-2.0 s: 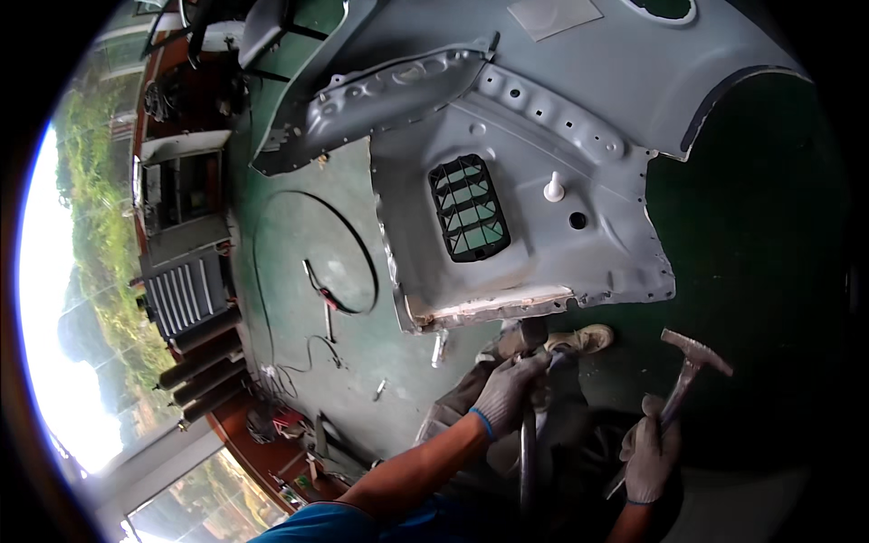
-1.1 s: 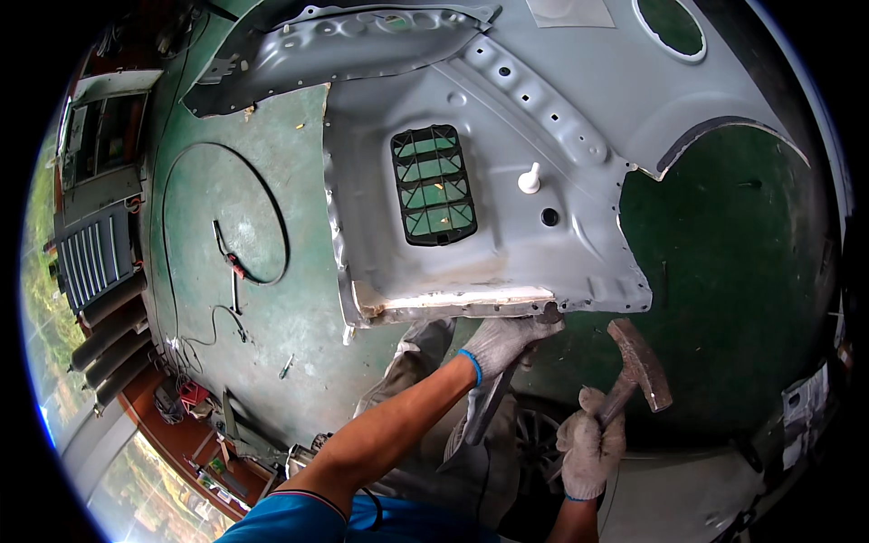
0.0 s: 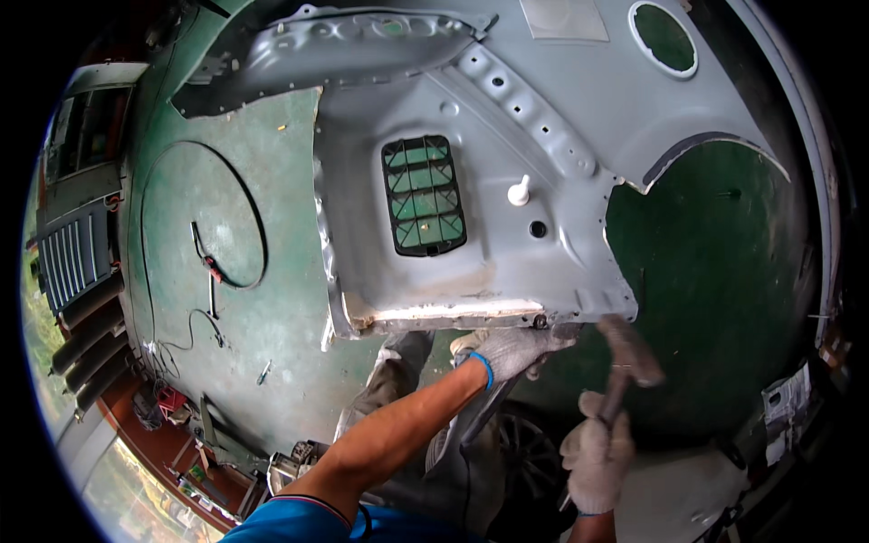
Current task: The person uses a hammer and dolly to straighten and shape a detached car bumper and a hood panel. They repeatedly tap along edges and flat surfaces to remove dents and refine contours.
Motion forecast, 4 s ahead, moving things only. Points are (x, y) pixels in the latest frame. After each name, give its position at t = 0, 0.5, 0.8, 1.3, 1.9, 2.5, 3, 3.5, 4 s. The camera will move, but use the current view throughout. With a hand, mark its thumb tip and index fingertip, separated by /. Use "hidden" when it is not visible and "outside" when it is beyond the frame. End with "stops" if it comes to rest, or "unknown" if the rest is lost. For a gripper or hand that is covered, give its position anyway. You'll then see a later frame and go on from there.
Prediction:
narrow-headed body hammer: (618, 380) (620, 361) (614, 362) (622, 384) (595, 380) (604, 394) (577, 378) (601, 419) (626, 423)
right hand: (588, 419)/(583, 405) (601, 405)/(600, 388) (590, 402)/(593, 388) (587, 421)/(591, 406) (573, 414)/(580, 404) (568, 422)/(566, 409) (555, 407)/(558, 401) (558, 420)/(556, 418) (564, 430)/(557, 429)

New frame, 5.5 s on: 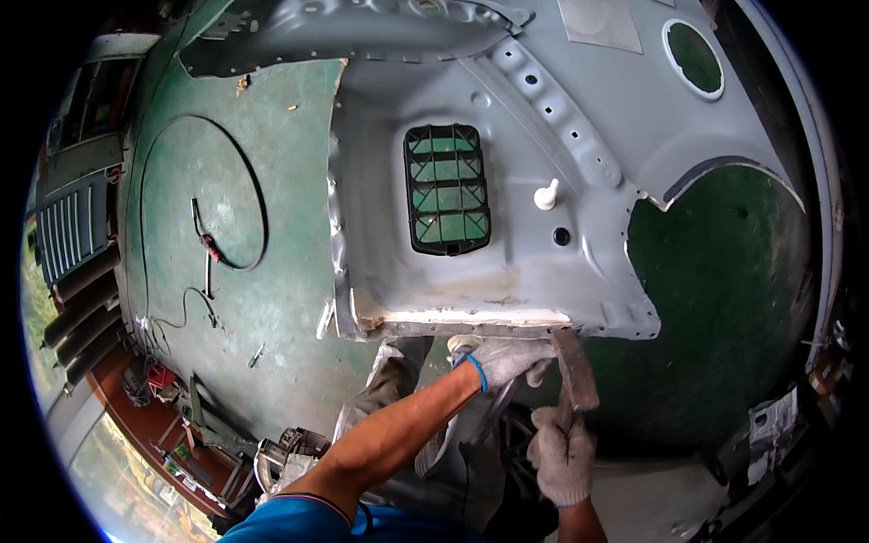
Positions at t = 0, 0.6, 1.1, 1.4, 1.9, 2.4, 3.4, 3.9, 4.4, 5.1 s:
narrow-headed body hammer: (572, 387) (580, 395) (572, 387) (539, 390) (526, 396) (453, 377) (434, 395) (406, 472) (405, 453) (414, 443)
heavy club hammer with metal handle: (508, 387) (498, 391) (495, 386) (483, 387) (472, 386) (472, 368) (462, 371) stops
left hand: (565, 351)/(545, 361) (550, 350)/(537, 359) (546, 339)/(526, 350) (527, 342)/(512, 355) (508, 350)/(502, 355) (488, 327)/(497, 328) (465, 325)/(481, 324) (473, 340)/(486, 332) (478, 337)/(474, 338) (475, 336)/(473, 337)
right hand: (543, 426)/(539, 425) (541, 432)/(534, 422) (532, 431)/(527, 420) (511, 431)/(515, 429) (496, 431)/(504, 430) (461, 423)/(474, 412) (437, 441)/(450, 437) (437, 479)/(447, 456) (434, 460)/(448, 442) (433, 462)/(446, 444)

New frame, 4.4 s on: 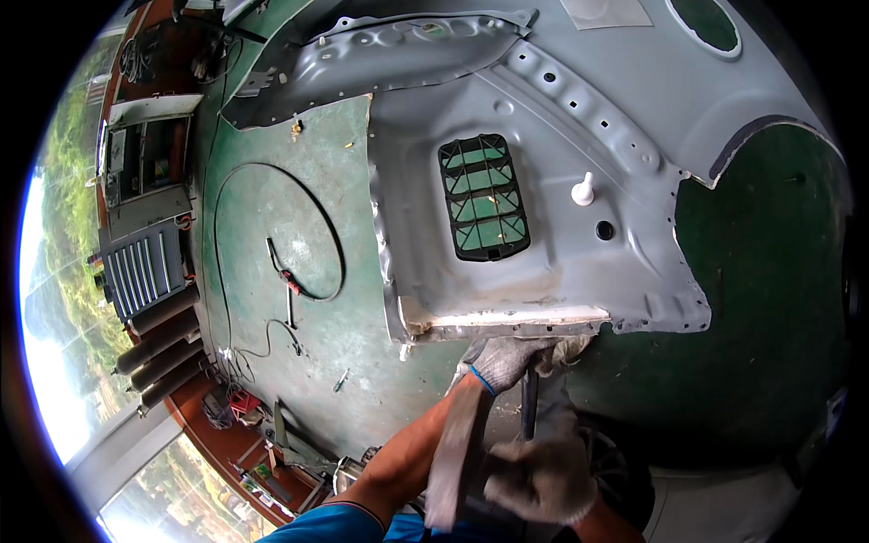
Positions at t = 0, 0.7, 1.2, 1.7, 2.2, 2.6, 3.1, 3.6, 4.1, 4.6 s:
narrow-headed body hammer: (459, 459) (469, 449) (520, 390) (516, 381) (513, 423) (531, 382) (550, 380) (601, 405) (579, 386) (588, 375)
heavy club hammer with metal handle: (530, 380) (531, 380) (539, 374) (551, 376) (554, 380) (560, 379) (571, 381) (578, 376) (587, 378) (572, 402)
left hand: (544, 345)/(542, 348) (541, 345)/(539, 346) (562, 328)/(559, 344) (585, 333)/(573, 344) (581, 328)/(571, 341) (594, 331)/(582, 340) (600, 330)/(589, 344) (611, 336)/(615, 332) (630, 337)/(623, 346) (618, 329)/(615, 350)
right hand: (486, 466)/(504, 449) (485, 467)/(502, 451) (517, 444)/(530, 440) (518, 445)/(528, 431) (524, 457)/(531, 447) (539, 438)/(542, 430) (552, 430)/(554, 428) (581, 442)/(581, 433) (574, 439)/(576, 425) (581, 432)/(590, 426)

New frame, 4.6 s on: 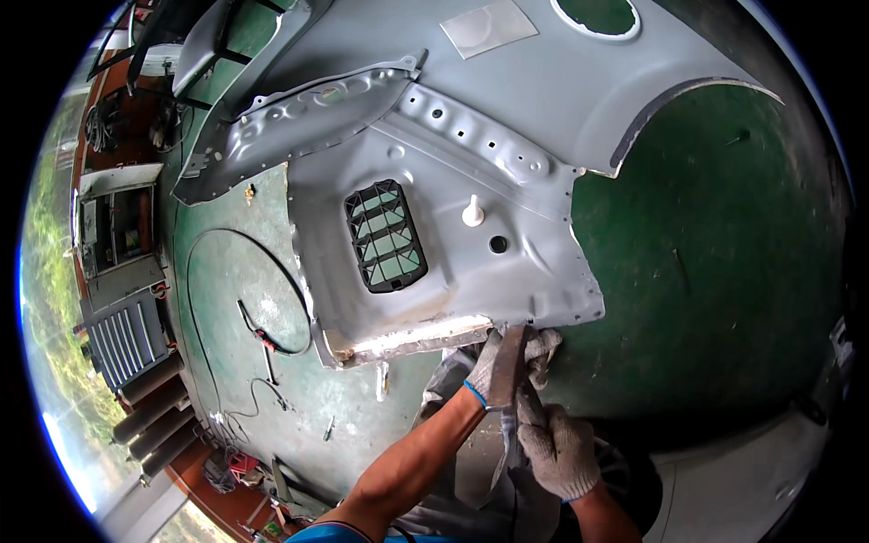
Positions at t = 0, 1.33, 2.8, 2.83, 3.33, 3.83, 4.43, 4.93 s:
narrow-headed body hammer: (515, 379) (559, 395) (548, 401) (549, 398) (443, 380) (451, 361) (448, 372) (414, 381)
heavy club hammer with metal handle: (511, 407) (530, 379) (425, 402) (411, 406) (350, 363) (351, 366) (350, 368) (337, 380)
left hand: (542, 330)/(547, 351) (550, 351)/(545, 350) (425, 380)/(429, 381) (413, 392)/(417, 392) (371, 367)/(363, 349) (359, 365)/(355, 346) (362, 367)/(353, 348) (358, 375)/(356, 355)
right hand: (517, 433)/(530, 426) (540, 445)/(543, 437) (529, 436)/(530, 436) (527, 432)/(527, 432) (425, 402)/(429, 403) (432, 371)/(431, 378) (428, 390)/(431, 392) (399, 405)/(402, 404)

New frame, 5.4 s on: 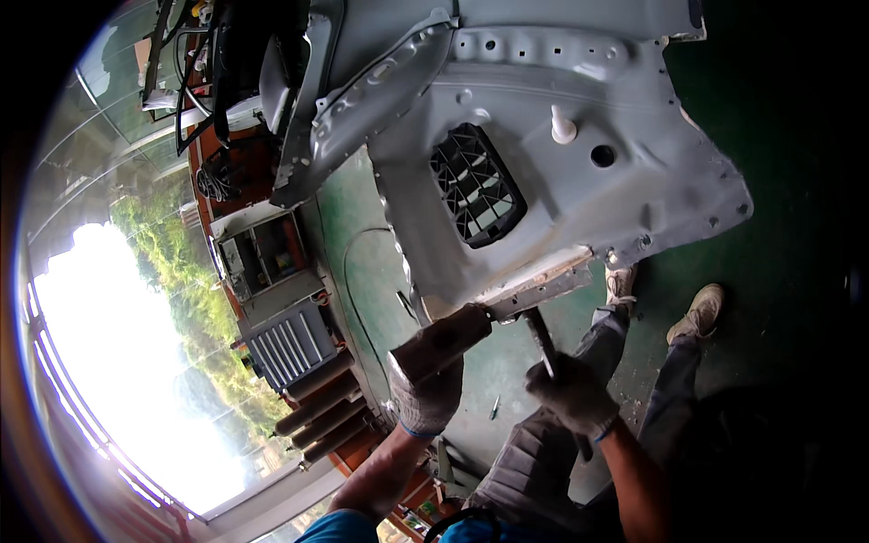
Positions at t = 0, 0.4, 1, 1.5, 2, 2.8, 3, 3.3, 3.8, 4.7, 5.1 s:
narrow-headed body hammer: (547, 350) (575, 334) (578, 345) (546, 355) (543, 355) (633, 351) (586, 327) (543, 343) (527, 351) (553, 344) (550, 357)
heavy club hammer with metal handle: (437, 350) (444, 344) (434, 367) (449, 361) (450, 351) (546, 372) (550, 371) (542, 363) stops
left hand: (465, 336)/(465, 319) (462, 339)/(455, 319) (456, 360)/(448, 341) (459, 357)/(453, 340) (455, 348)/(457, 329) (542, 326)/(549, 334) (550, 312)/(565, 316) (549, 314)/(561, 322) (549, 317)/(555, 321) (549, 321)/(559, 322) (552, 320)/(559, 330)
right hand: (528, 381)/(532, 381) (546, 360)/(549, 365) (555, 373)/(560, 373) (528, 384)/(534, 381) (524, 391)/(531, 394) (604, 425)/(629, 374) (570, 405)/(599, 363) (511, 407)/(571, 382) (511, 421)/(535, 405) (530, 408)/(549, 401) (529, 425)/(544, 414)

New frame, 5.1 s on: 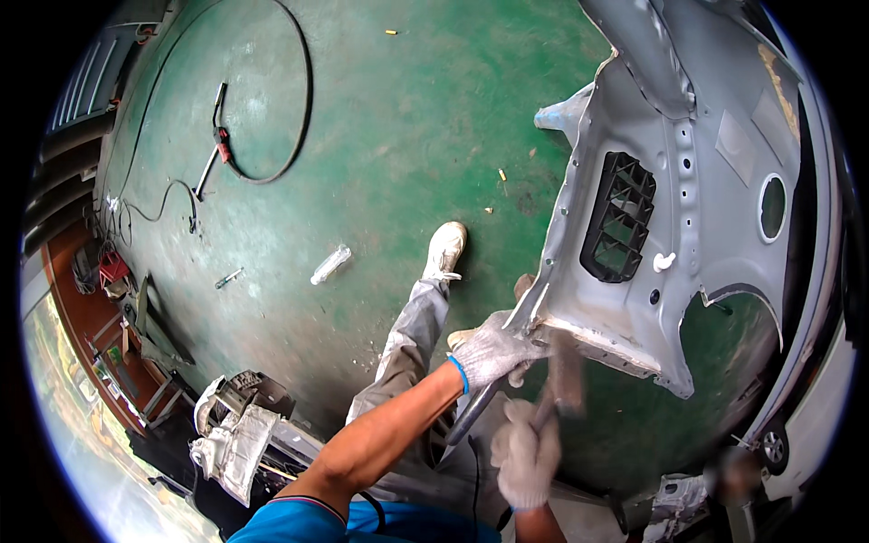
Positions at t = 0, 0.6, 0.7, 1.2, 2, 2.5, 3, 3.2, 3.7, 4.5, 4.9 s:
narrow-headed body hammer: (557, 387) (556, 387) (546, 387) (623, 421) (534, 377) (561, 388) (533, 368) (611, 408) (557, 363) (565, 349) (548, 361)
heavy club hammer with metal handle: (497, 364) (479, 351) (476, 348) (477, 347) (468, 338) (466, 336) (454, 319) (459, 320) (463, 300) (482, 294) (478, 286)
left hand: (553, 350)/(534, 351) (513, 347)/(501, 347) (509, 346)/(497, 346) (505, 346)/(496, 350) (497, 333)/(490, 334) (494, 338)/(485, 332) (483, 327)/(474, 313) (488, 327)/(480, 315) (496, 312)/(487, 305) (509, 310)/(498, 317) (503, 299)/(485, 313)
right hand: (517, 436)/(515, 424) (530, 420)/(518, 400) (525, 416)/(513, 399) (557, 417)/(554, 406) (511, 391)/(512, 387) (537, 407)/(530, 402) (510, 394)/(511, 392) (544, 406)/(540, 401) (527, 401)/(532, 389) (531, 397)/(543, 375) (522, 398)/(535, 400)

